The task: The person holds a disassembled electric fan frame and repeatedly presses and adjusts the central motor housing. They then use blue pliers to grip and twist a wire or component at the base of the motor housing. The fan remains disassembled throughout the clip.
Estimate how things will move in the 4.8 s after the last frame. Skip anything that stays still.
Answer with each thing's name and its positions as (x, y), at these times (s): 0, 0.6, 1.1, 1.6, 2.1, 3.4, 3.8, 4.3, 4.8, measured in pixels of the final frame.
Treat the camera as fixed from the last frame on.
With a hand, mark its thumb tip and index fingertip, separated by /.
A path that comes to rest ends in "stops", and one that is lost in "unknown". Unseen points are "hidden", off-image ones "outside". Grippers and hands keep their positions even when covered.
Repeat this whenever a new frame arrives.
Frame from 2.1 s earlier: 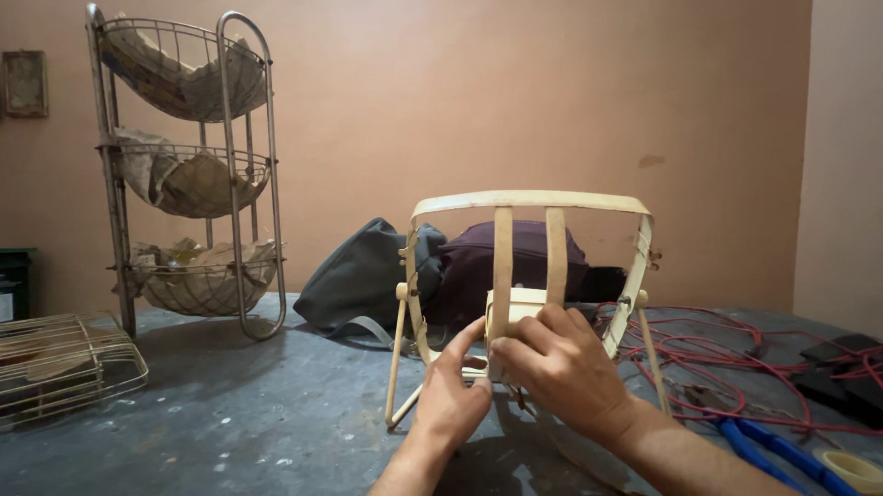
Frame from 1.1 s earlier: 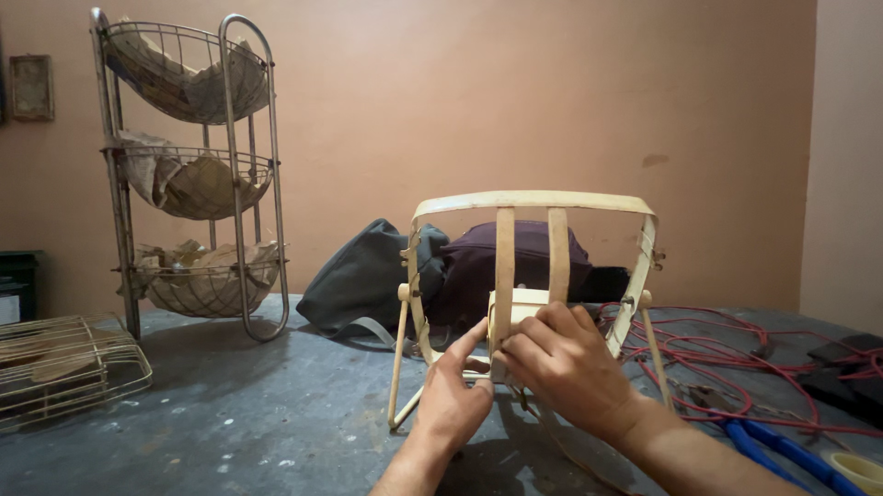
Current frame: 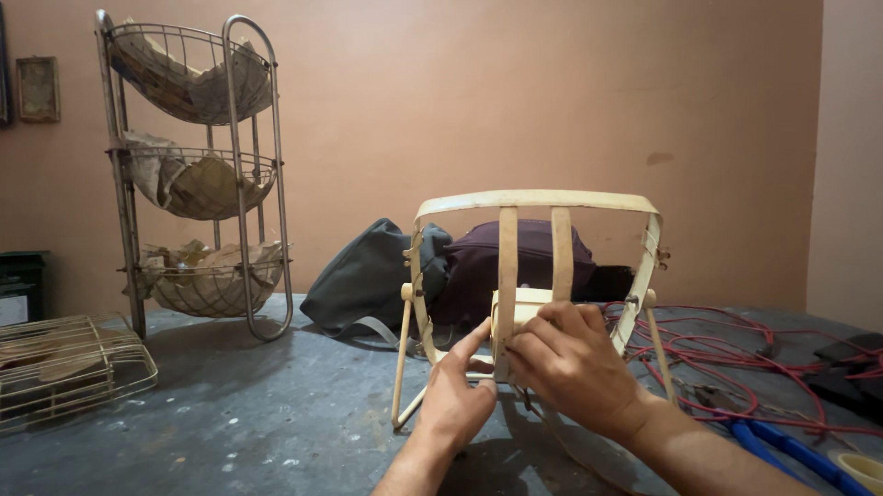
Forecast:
left hand: (482, 382)/(488, 317) (482, 382)/(485, 317) (484, 375)/(486, 317) (484, 375)/(485, 318) (483, 377)/(486, 321) (498, 353)/(496, 349) (483, 362)/(498, 343) (503, 356)/(497, 348) (506, 356)/(498, 348)
right hand: (511, 362)/(513, 347) (504, 362)/(515, 350) (507, 362)/(503, 343) (513, 366)/(508, 346) (511, 365)/(507, 348) (519, 363)/(509, 342) (511, 364)/(511, 340) (557, 346)/(560, 330) (551, 325)/(556, 313)

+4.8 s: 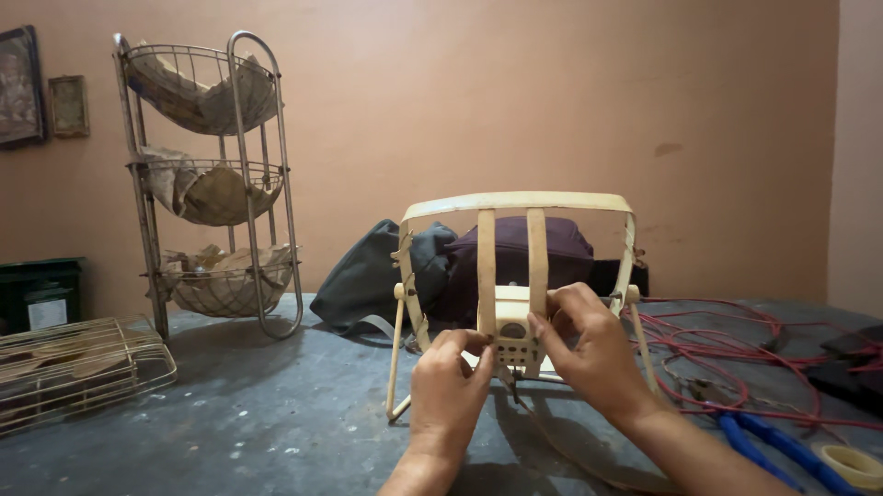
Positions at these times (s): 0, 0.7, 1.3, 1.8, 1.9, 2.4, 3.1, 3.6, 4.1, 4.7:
left hand: (492, 349)/(484, 342) (493, 350)/(482, 342) (487, 339)/(490, 345) (489, 342)/(485, 344) (490, 341)/(485, 344) (489, 349)/(483, 346) (468, 345)/(484, 348) (474, 345)/(494, 353) (490, 340)/(492, 353) (484, 343)/(487, 358)
right hand: (532, 319)/(539, 307) (532, 319)/(538, 310) (530, 318)/(538, 309) (529, 320)/(533, 308) (522, 321)/(528, 300) (515, 334)/(523, 284) stops

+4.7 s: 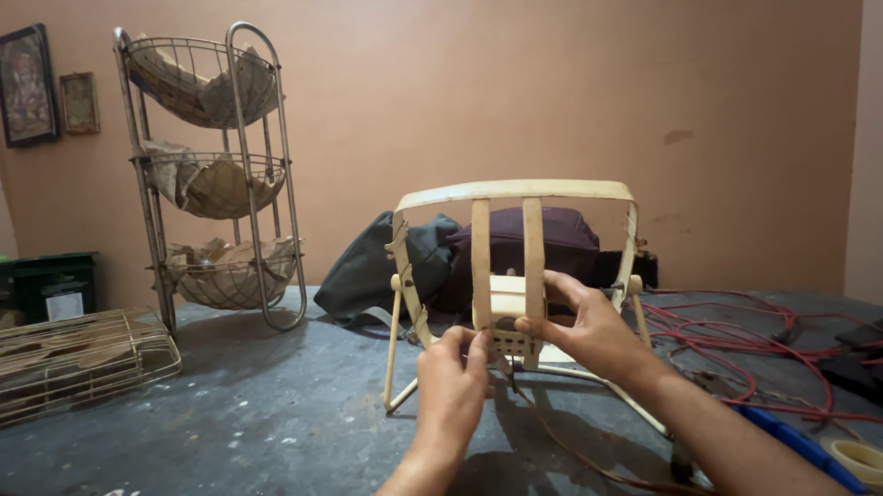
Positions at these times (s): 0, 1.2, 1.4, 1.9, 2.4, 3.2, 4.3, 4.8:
left hand: (485, 336)/(488, 351) (490, 332)/(483, 346) (464, 321)/(489, 346) (458, 316)/(485, 348) (421, 310)/(473, 341) (392, 302)/(472, 326) (407, 299)/(481, 339) (408, 301)/(477, 341)

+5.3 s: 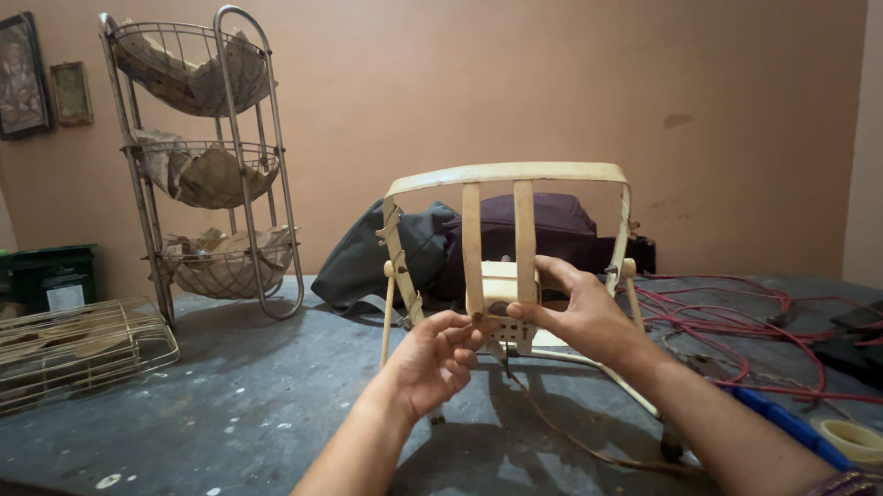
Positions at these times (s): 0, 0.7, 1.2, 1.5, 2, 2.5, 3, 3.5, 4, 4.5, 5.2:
left hand: (466, 317)/(492, 324) (454, 315)/(475, 325) (470, 315)/(470, 323) (460, 323)/(465, 322) (446, 334)/(447, 324) (441, 341)/(437, 340) (437, 336)/(436, 336) (478, 293)/(469, 252) (516, 291)/(500, 268) stops
right hand: (507, 314)/(521, 259) (507, 315)/(521, 261) (508, 313)/(519, 261) (506, 315)/(520, 263) (500, 308)/(538, 267) (467, 414)/(466, 405) (453, 423)/(452, 416) (536, 339)/(532, 328) (534, 325)/(526, 313) (535, 334)/(529, 320) (531, 340)/(529, 324)

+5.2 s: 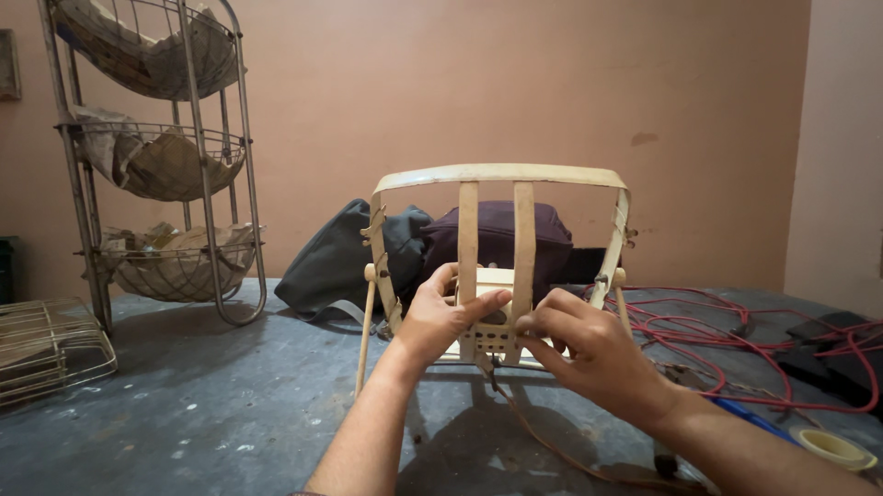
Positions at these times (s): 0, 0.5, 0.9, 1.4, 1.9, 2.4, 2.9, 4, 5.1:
right hand: (521, 345)/(520, 328) (518, 346)/(520, 328) (514, 342)/(527, 326) (510, 337)/(530, 331) (520, 343)/(526, 327) (519, 344)/(526, 329) (526, 350)/(516, 327) (555, 346)/(515, 322) (548, 343)/(529, 328)

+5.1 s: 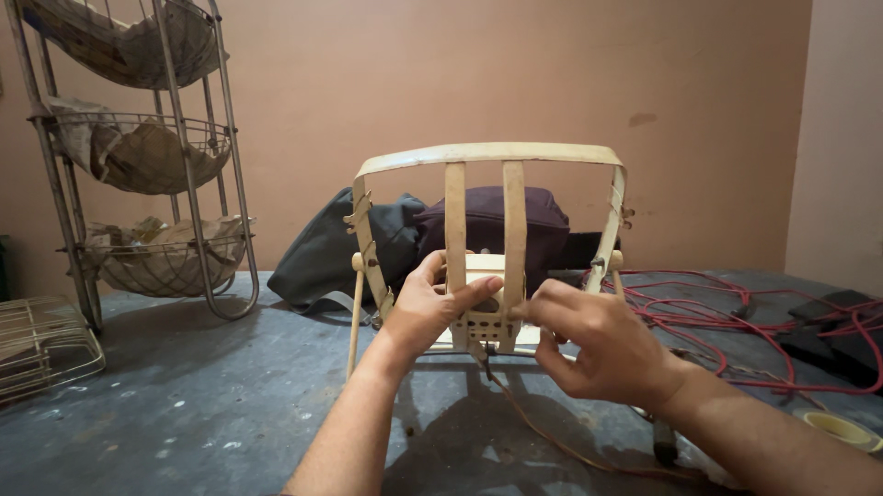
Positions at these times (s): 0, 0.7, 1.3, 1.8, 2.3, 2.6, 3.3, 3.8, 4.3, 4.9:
left hand: (493, 280)/(479, 257) (495, 281)/(480, 258) (494, 281)/(479, 257) (493, 280)/(478, 259) (493, 292)/(474, 254) (498, 286)/(475, 252) (499, 283)/(480, 257) (506, 287)/(476, 258) (506, 286)/(484, 269) (507, 289)/(501, 277)
right hand: (544, 333)/(523, 318) (548, 332)/(521, 311) (547, 334)/(520, 316) (548, 336)/(517, 312) (509, 385)/(492, 373) (435, 435)/(416, 423) (477, 411)/(466, 405) (543, 342)/(532, 327) (530, 346)/(520, 331) (526, 350)/(522, 333)

